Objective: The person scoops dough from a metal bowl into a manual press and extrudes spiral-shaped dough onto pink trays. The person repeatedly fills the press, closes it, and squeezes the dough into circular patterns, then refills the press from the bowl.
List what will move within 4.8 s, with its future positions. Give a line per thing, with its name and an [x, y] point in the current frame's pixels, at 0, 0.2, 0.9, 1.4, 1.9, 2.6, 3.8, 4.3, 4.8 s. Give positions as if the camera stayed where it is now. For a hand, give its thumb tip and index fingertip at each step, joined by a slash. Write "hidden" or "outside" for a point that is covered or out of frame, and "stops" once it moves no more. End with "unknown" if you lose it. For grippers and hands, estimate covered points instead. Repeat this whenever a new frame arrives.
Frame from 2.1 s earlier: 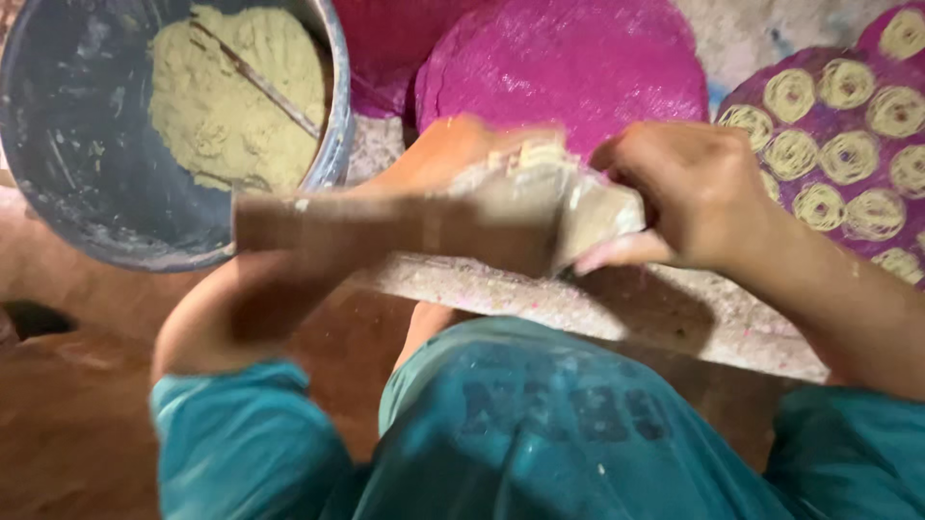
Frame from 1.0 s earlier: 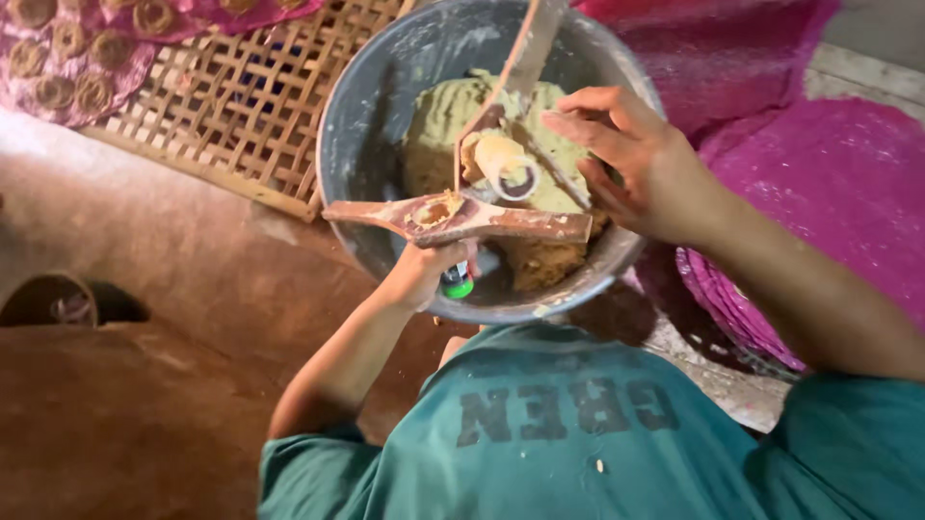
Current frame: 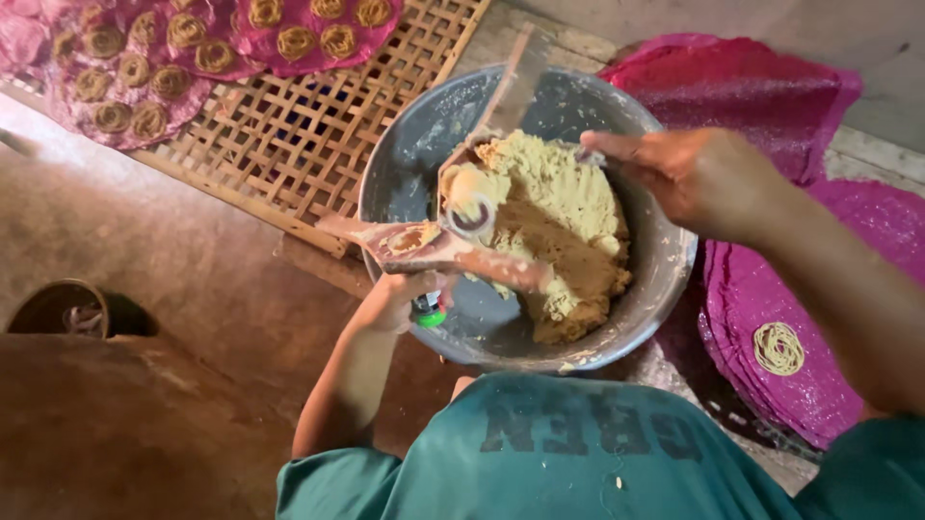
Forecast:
wooden press body with green-tipped barrel: [419, 248] [432, 217] [482, 165] [457, 178] [471, 174] [490, 157] [472, 171] [550, 213] [752, 337]
wooden press plunger with white piston: [471, 173] [449, 125] [497, 77] [482, 90] [515, 81] [510, 88] [504, 106] [676, 149] [845, 399]
thin wooden spatula: [585, 156] [562, 175] [553, 185] [558, 204] [541, 141] [542, 206] [523, 191] [512, 184] [502, 178]
left hand: [440, 279]/[452, 264] [457, 237]/[466, 222] [514, 197]/[510, 169] [489, 173]/[460, 136] [500, 166]/[481, 125] [497, 158]/[494, 121] [484, 181]/[477, 141] [571, 258]/[584, 238] [788, 379]/[799, 354]
right hand: [623, 180]/[587, 144] [591, 201]/[561, 162] [564, 209]/[562, 165] [590, 237]/[569, 198] [599, 216]/[582, 170] [571, 227]/[561, 191] [598, 215]/[563, 181] [718, 173]/[698, 95] [847, 385]/[870, 381]

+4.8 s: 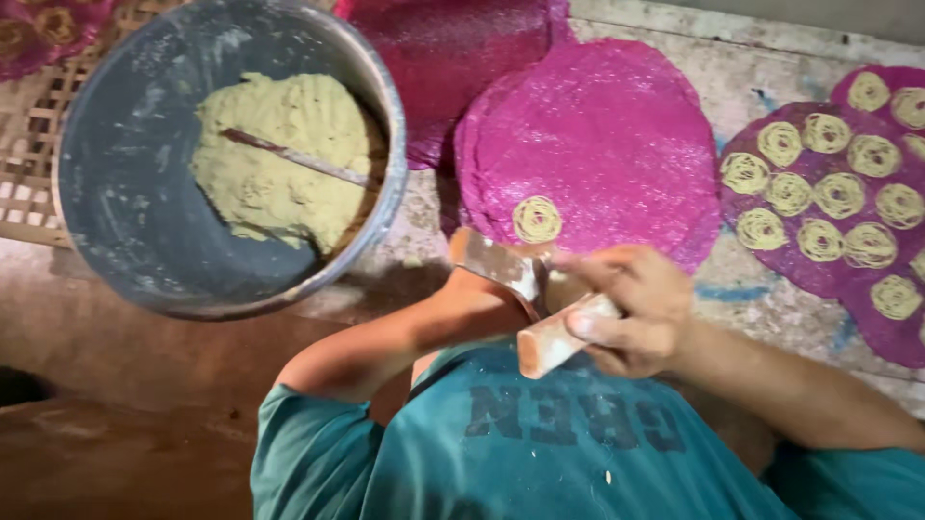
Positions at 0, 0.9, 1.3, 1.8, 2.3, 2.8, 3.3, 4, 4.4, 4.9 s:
wooden press body with green-tipped barrel: [513, 274] [705, 167] [589, 202] [569, 156] [569, 145] [571, 143] [569, 178] [598, 150] [560, 125] [548, 116]
wooden press plunger with white piston: [571, 321] [780, 190] [631, 164] [611, 136] [606, 124] [605, 121] [610, 159] [638, 121] [580, 106] [575, 95]
round pink mesh tray: [588, 162] [602, 161] [645, 97] stops
dough spiral: [536, 220] [554, 233] [567, 223] [600, 200] stops
left hand: [548, 305]/[553, 278] [507, 171]/[481, 149] [500, 105]/[541, 79] [486, 56]/[520, 57] [473, 41]/[509, 46] [482, 29]/[515, 39] [508, 136]/[530, 154] [508, 16]/[560, 23] [466, 13]/[498, 38] [454, 8]/[483, 30]
right hand: [578, 303]/[579, 301] [743, 266]/[704, 231] [688, 217]/[635, 257] [657, 168]/[649, 222] [642, 158]/[645, 202] [643, 153]/[647, 198] [655, 190]/[641, 228] [680, 146]/[657, 204] [621, 123]/[625, 173] [617, 110]/[619, 154]

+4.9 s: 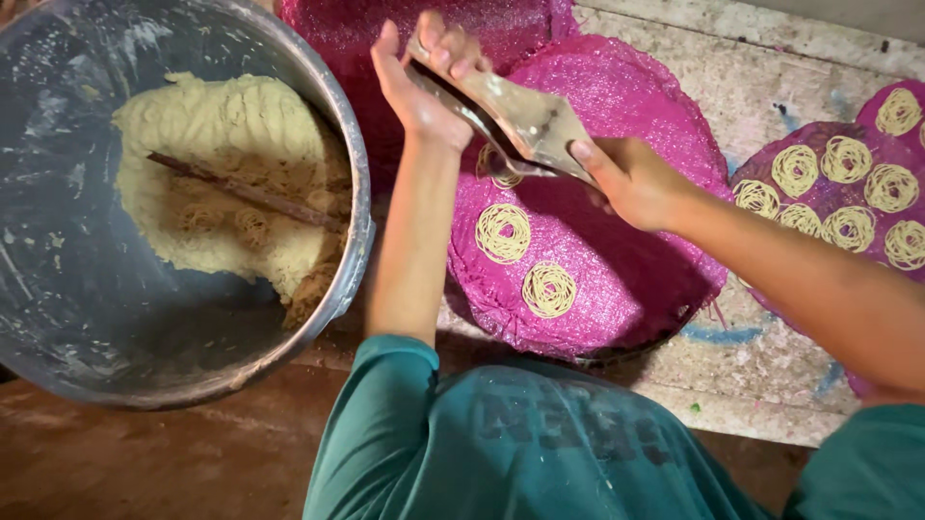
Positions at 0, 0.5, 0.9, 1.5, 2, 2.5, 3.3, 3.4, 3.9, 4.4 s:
wooden press body with green-tipped barrel: [509, 147] [501, 142] [539, 133] [579, 99] [685, 162] [769, 212] [447, 450] [396, 433] [283, 342] [122, 302]
wooden press plunger with white piston: [538, 124] [526, 120] [568, 107] [608, 77] [734, 159] [818, 220] [521, 489] [506, 486] [338, 295] [145, 190]
round pink mesh tray: [588, 195] [588, 195] [588, 195] [588, 195] [558, 204] [580, 196] [597, 232] stops
dough spiral: [548, 289] [548, 289] [548, 289] [548, 289] [531, 286] [616, 266] [589, 323] stops
dough spiral: [503, 233] [503, 233] [503, 233] [503, 233] [485, 232] [544, 264] [535, 296] [534, 301] [526, 328] [526, 328]
dough spiral: [499, 166] [499, 166] [499, 166] [499, 166] [486, 168] [499, 223] [607, 317] [607, 317] [552, 279] [529, 262]
left hand: [396, 26]/[431, 53] [388, 26]/[422, 49] [433, 51]/[484, 62] [498, 120]/[501, 91] [446, 158]/[439, 133] [470, 257]/[444, 225] [484, 464]/[495, 429] [431, 438]/[442, 409] [282, 357]/[303, 340] [202, 291]/[180, 265]
right hand: [584, 141]/[589, 184] [573, 137]/[580, 174] [615, 129]/[610, 161] [647, 114]/[634, 150] [761, 221]/[685, 234] [808, 291]/[733, 273] [594, 496]/[605, 423] [592, 504]/[594, 430] [487, 234]/[463, 208] [526, 276]/[535, 261]

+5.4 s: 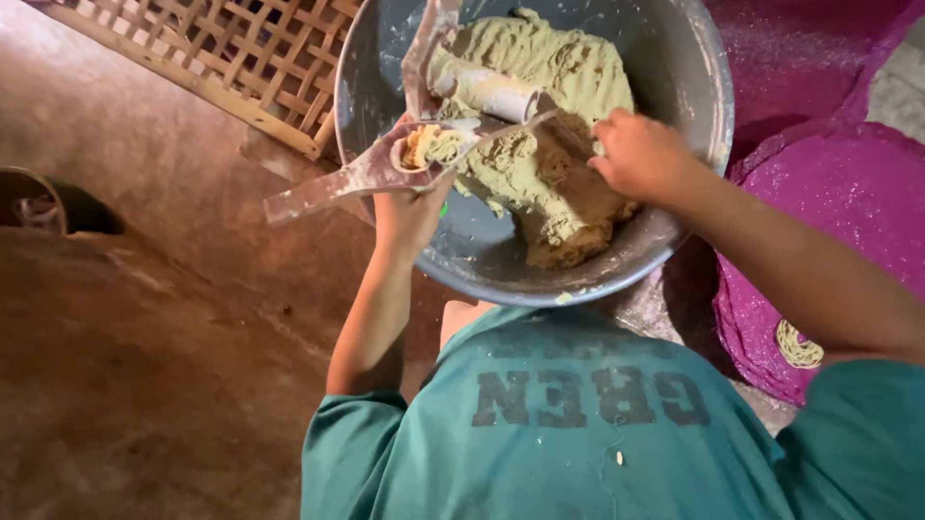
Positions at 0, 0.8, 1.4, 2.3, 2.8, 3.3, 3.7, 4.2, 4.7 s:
wooden press body with green-tipped barrel: [419, 155] [421, 147] [467, 188] [436, 188] [434, 185] [384, 154] [405, 115] [353, 49] [606, 236]
wooden press plunger with white piston: [455, 79] [460, 74] [524, 118] [485, 126] [489, 110] [418, 73] [420, 4] outside [817, 217]
thin wooden spatula: [575, 137] [590, 228] [628, 190] [557, 173] [554, 171] [517, 133] [511, 161] [533, 158] [524, 102]
left hand: [460, 164]/[434, 123] [455, 156]/[421, 109] [491, 203]/[479, 133] [484, 200]/[461, 145] [476, 191]/[455, 134] [438, 140]/[411, 91] [436, 109]/[377, 40] [402, 69]/[374, 32] [641, 280]/[660, 223]
right hand: [592, 161]/[593, 140] [637, 234]/[599, 222] [658, 200]/[622, 192] [622, 190]/[602, 178] [622, 191]/[622, 182] [584, 168]/[548, 117] [541, 192]/[520, 155] [566, 179]/[541, 147] [757, 218]/[800, 121]

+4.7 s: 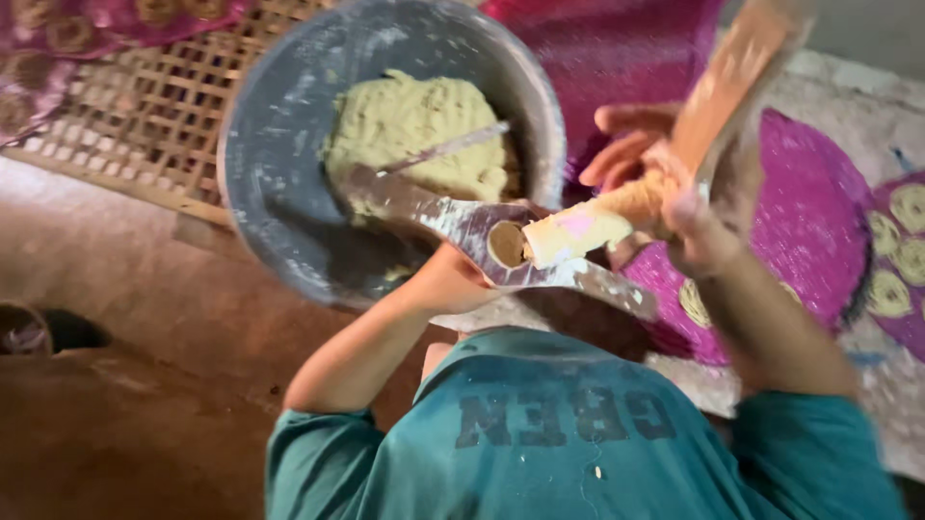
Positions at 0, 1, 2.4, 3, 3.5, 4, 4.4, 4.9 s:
wooden press body with green-tipped barrel: [503, 246] [759, 264] [771, 211] [734, 240] [790, 212] [777, 155] [754, 146] [744, 140]
wooden press plunger with white piston: [650, 195] [884, 258] [837, 199] [795, 241] [861, 213] [841, 136] [796, 128] [785, 122]
left hand: [542, 280]/[548, 225] [742, 165]/[893, 80] [708, 85]/[745, 104] [660, 158]/[690, 167] [712, 224]/[735, 170] [720, 26]/[736, 52] [678, 33]/[705, 47] [661, 33]/[686, 50]
right hand: [606, 205]/[614, 117] outside/[865, 354] [863, 251]/[830, 291] [855, 286]/[803, 318] [903, 270]/[823, 275] [871, 182]/[832, 232] [827, 162]/[809, 203] [819, 150]/[807, 187]

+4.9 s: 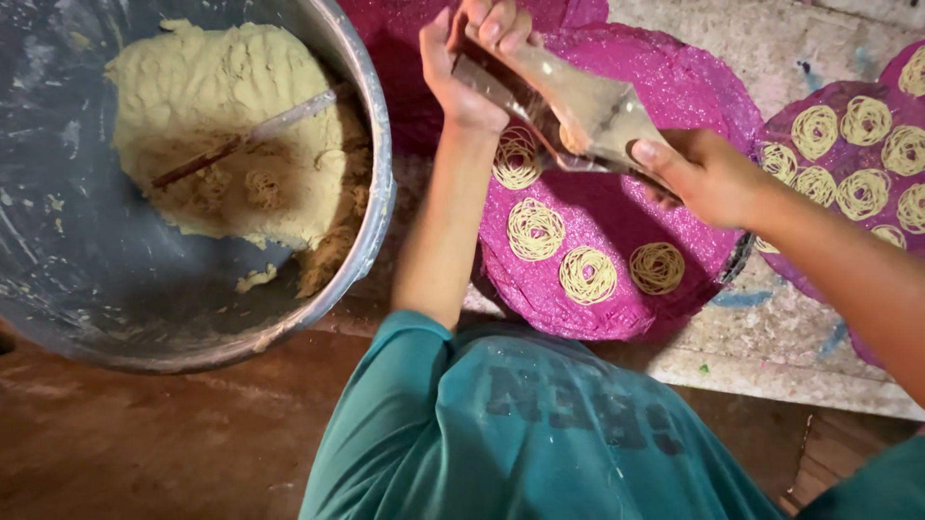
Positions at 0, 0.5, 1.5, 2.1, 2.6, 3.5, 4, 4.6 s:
wooden press body with green-tipped barrel: [556, 137] [545, 147] [659, 130] [588, 174] [526, 166] [526, 141] [559, 136] [723, 207]
wooden press plunger with white piston: [596, 116] [581, 126] [717, 123] [635, 152] [562, 151] [562, 127] [593, 125] [769, 222]
round pink mesh tray: [614, 181] [614, 181] [593, 194] [613, 189] stops
dough spiral: [656, 267] [656, 267] [647, 271] [702, 211] stops
dough spiral: [587, 274] [587, 274] [576, 280] [664, 272] stops
dough spiral: [535, 228] [535, 228] [524, 237] [598, 280] stops
dough spiral: [515, 157] [515, 157] [505, 168] [538, 248] stops
dough spiral: hidden hidden hidden hidden hidden [527, 174] [535, 171] [486, 171]
left hand: [437, 9]/[470, 31] [436, 25]/[473, 30] [495, 112]/[500, 103] [488, 101]/[512, 54] [424, 33]/[469, 64] [427, 2]/[465, 37] [516, 148]/[520, 125] [467, 170]/[479, 145]
right hand: [635, 144]/[634, 179] [621, 159]/[624, 199] [750, 185]/[674, 197] [683, 191]/[644, 224] [604, 169]/[608, 213] [606, 152]/[601, 166] [634, 162]/[619, 189] [774, 274]/[680, 268]

